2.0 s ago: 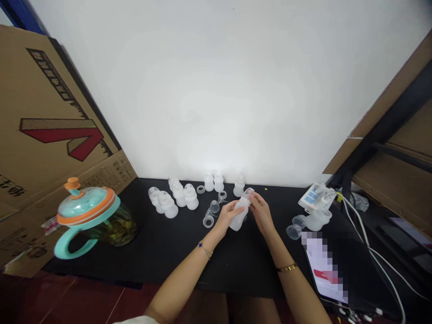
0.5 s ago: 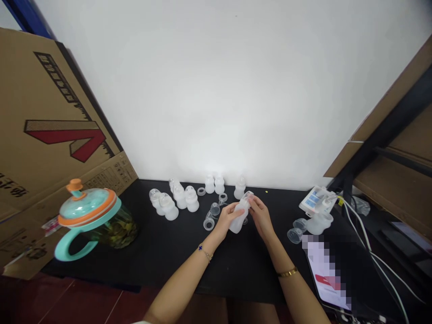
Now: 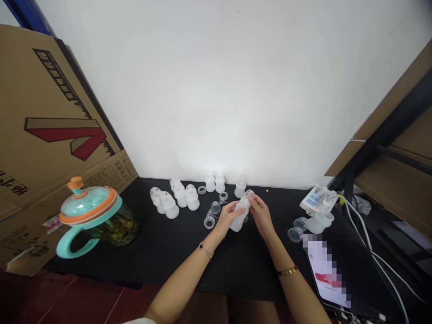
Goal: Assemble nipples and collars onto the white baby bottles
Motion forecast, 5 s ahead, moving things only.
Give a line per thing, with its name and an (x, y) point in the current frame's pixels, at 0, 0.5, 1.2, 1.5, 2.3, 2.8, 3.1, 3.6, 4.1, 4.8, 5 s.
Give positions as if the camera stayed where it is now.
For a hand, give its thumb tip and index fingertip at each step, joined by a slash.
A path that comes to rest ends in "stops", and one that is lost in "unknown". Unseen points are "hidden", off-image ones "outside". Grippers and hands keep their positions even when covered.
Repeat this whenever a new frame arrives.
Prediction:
white baby bottle: (240, 215) (240, 215) (239, 215) (239, 215) (238, 213) (236, 212) (235, 210) stops
clear bottle cap: (248, 196) (248, 196) (247, 197) (247, 196) (245, 194) (241, 193) (239, 191) (237, 190) stops
left hand: (246, 209)/(246, 204) (247, 209)/(246, 203) (245, 209)/(242, 197) (245, 209)/(242, 197) (243, 208)/(241, 197) (239, 203)/(238, 195) (236, 201)/(236, 193) (236, 200)/(234, 192) stops
right hand: (250, 198)/(247, 193) (250, 198)/(247, 193) (250, 198)/(246, 193) (249, 199)/(246, 193) (247, 199)/(242, 195) (242, 203)/(241, 191) (233, 213)/(245, 188) (228, 225)/(244, 190) stops

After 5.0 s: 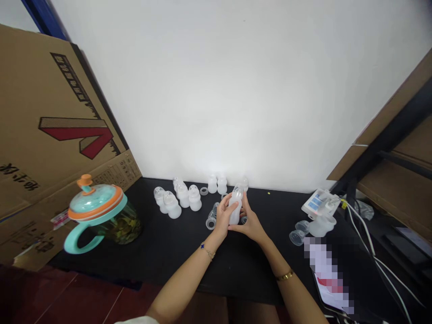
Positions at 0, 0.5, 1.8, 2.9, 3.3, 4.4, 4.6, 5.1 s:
white baby bottle: (235, 210) (235, 209) (235, 209) (234, 210) (236, 211) (241, 216) stops
left hand: (237, 201)/(233, 193) (237, 202)/(234, 193) (237, 202)/(234, 193) (237, 202)/(232, 192) (235, 202)/(233, 194) (238, 208)/(236, 198) stops
right hand: (230, 227)/(246, 191) (229, 228)/(245, 192) (229, 227)/(246, 192) (230, 227)/(243, 193) (235, 217)/(242, 193) (245, 209)/(247, 197) stops

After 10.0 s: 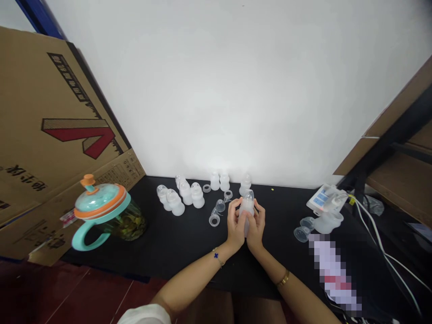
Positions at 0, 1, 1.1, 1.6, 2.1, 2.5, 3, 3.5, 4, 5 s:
left hand: (244, 210)/(242, 201) (244, 211)/(242, 201) (244, 211)/(241, 201) (244, 211)/(242, 202) (243, 209)/(239, 198) (243, 209)/(240, 197) (244, 210)/(241, 198) (243, 210)/(241, 198) (244, 209)/(241, 198) (237, 198)/(241, 200)
right hand: (249, 212)/(253, 202) (250, 212)/(252, 203) (250, 212)/(252, 204) (249, 212)/(252, 204) (248, 212)/(251, 200) (248, 212)/(251, 197) (249, 212)/(253, 199) (249, 213)/(253, 200) (249, 212)/(253, 201) (236, 212)/(247, 195)

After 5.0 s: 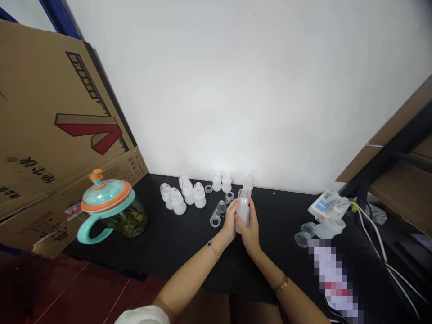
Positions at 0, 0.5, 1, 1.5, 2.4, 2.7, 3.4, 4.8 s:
white baby bottle: (242, 216) (244, 217) (244, 218) (244, 217) (247, 213) (247, 214) (248, 215) (266, 203)
clear bottle cap: (244, 195) (244, 197) (243, 197) (242, 196) (247, 193) (247, 194) (247, 195) (270, 192)
left hand: (239, 200)/(243, 202) (241, 202)/(245, 205) (240, 203)/(244, 207) (241, 202)/(244, 206) (244, 202)/(241, 197) (244, 201)/(241, 198) (243, 202)/(242, 197) (251, 210)/(252, 208)
right hand: (238, 214)/(249, 197) (240, 218)/(248, 199) (241, 219)/(247, 201) (240, 217)/(247, 200) (246, 205)/(244, 198) (248, 205)/(244, 199) (248, 206)/(246, 197) (262, 202)/(269, 193)

